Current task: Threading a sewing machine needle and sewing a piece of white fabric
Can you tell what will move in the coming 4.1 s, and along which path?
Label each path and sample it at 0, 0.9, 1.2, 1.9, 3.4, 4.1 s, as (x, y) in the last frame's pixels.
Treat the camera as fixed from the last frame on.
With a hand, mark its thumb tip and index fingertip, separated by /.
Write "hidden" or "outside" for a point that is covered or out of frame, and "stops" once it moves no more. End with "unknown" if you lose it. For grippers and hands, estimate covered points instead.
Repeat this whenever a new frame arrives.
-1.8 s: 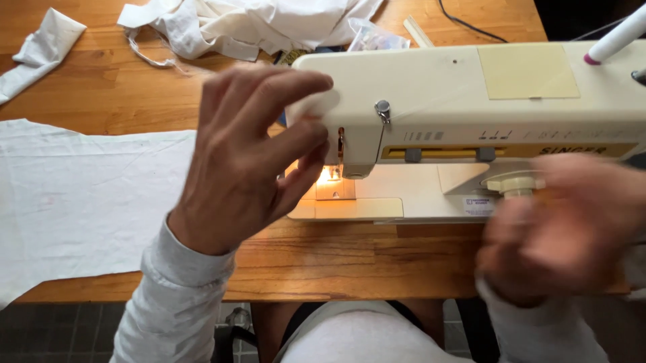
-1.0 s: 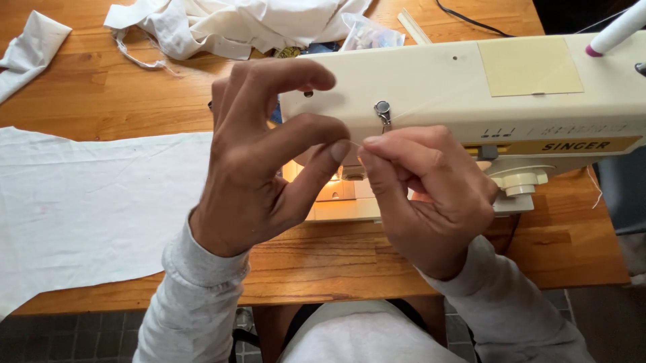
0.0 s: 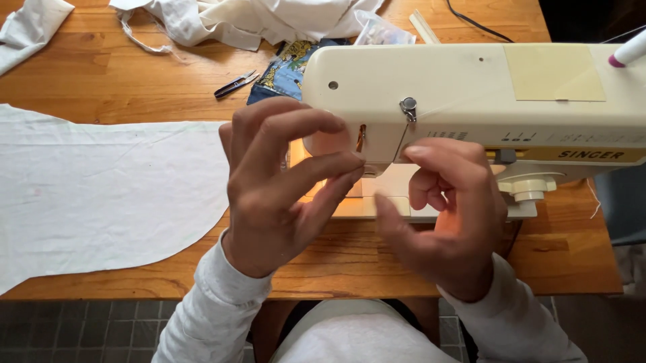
white sewing thread: (378, 164) (368, 161) (373, 155) (365, 148) (360, 174) (342, 171)
left hand: (357, 160)/(359, 163) (344, 161)/(359, 153) (339, 144)/(348, 143) (348, 141)/(338, 119) (332, 159)/(335, 162) (317, 164)/(320, 167)
right hand: (386, 183)/(412, 166) (378, 159)/(384, 161) (394, 156)/(397, 153) (393, 132)/(384, 142) (379, 177)/(379, 183) (349, 173)/(349, 172)

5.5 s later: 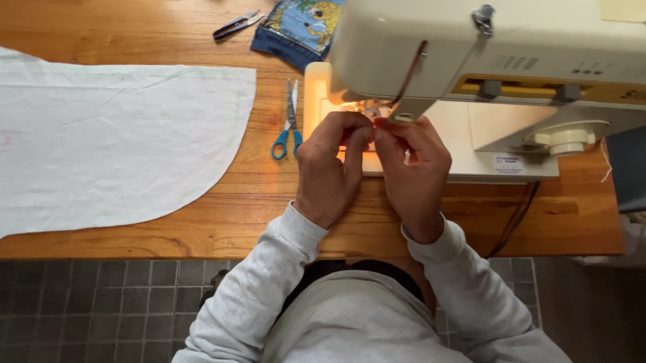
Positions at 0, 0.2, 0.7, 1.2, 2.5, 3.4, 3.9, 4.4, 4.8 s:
white sewing thread: (373, 123) (380, 121) (388, 135) (392, 148) (348, 175) (341, 146) (352, 145) (355, 130) (353, 102)
left hand: (364, 123)/(369, 127) (360, 116)/(367, 119) (354, 121)/(356, 121) (361, 140)/(361, 137) (343, 179)/(345, 177) (319, 140)/(319, 145) (345, 141)/(345, 142) (343, 129)/(342, 133) (323, 88)/(324, 85)
right hand: (377, 128)/(381, 120) (388, 128)/(390, 123) (399, 142)/(400, 134) (401, 152)/(401, 145) (354, 194)/(345, 166) (361, 143)/(359, 148) (356, 146)/(356, 144) (363, 133)/(362, 136) (380, 120)/(380, 119)

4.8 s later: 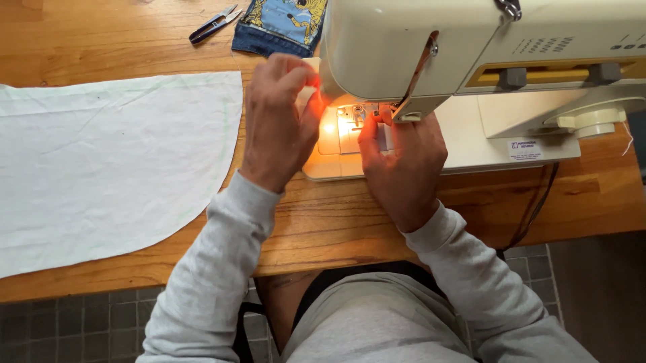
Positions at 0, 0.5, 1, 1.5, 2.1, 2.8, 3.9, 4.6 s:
white sewing thread: (348, 104) (344, 109) hidden hidden hidden hidden (349, 140) (347, 130)
left hand: (315, 92)/(314, 88) (329, 97)/(335, 83) (320, 100)/(333, 77) (323, 97)/(334, 77) (321, 93)/(331, 80) (362, 263)/(376, 252) (347, 140)/(347, 141) (327, 136)/(329, 136)
right hand: (380, 120)/(380, 120) (368, 123)/(372, 128) (369, 128)/(371, 128) (371, 125)/(374, 127) (374, 126)/(376, 128) (370, 142)/(368, 151) (351, 144)/(350, 141) (362, 125)/(366, 127)

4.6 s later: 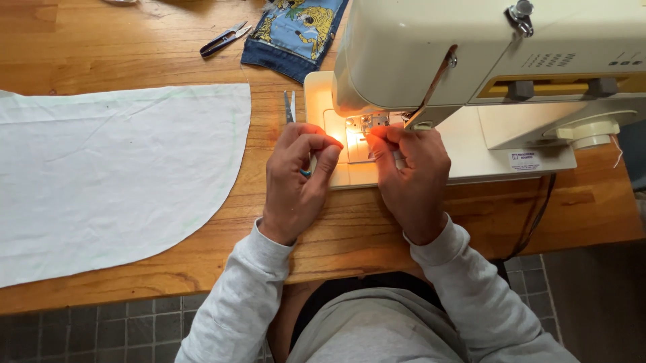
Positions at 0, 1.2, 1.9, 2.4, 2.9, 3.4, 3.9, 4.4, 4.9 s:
white sewing thread: (356, 139) (351, 141) (353, 142) (352, 142) (352, 142) (352, 143) (353, 131) (367, 124) (360, 118)
left hand: (338, 144)/(339, 146) (336, 148)/(339, 149) (336, 148)/(337, 149) (337, 148)/(338, 149) (337, 148)/(338, 149) (337, 149)/(338, 149) (341, 133)/(340, 135) (360, 125)/(340, 137) (349, 117)/(331, 125)
right hand: (370, 135)/(375, 137) (377, 126)/(397, 129) (376, 128)/(394, 129) (375, 128)/(394, 129) (375, 128)/(394, 128) (374, 128)/(392, 126) (374, 123)/(391, 125) (371, 122)/(389, 125) (403, 140)/(382, 134)

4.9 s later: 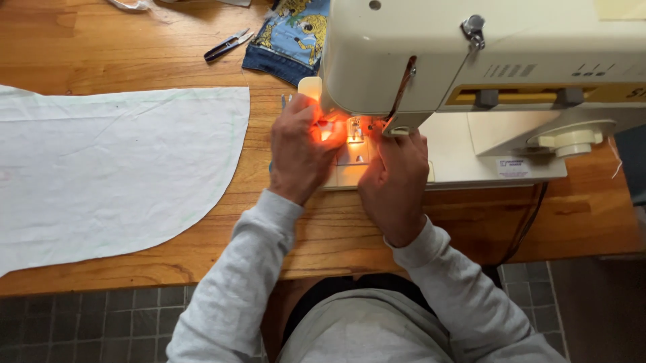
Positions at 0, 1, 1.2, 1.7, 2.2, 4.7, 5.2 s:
left hand: (338, 121)/(321, 128) (340, 133)/(344, 132) (344, 134)/(350, 133) (348, 140)/(351, 135) (336, 149)/(342, 128) (353, 121)/(342, 116) (352, 111)/(354, 106)
right hand: (386, 145)/(367, 139) (417, 139)/(393, 145) stops

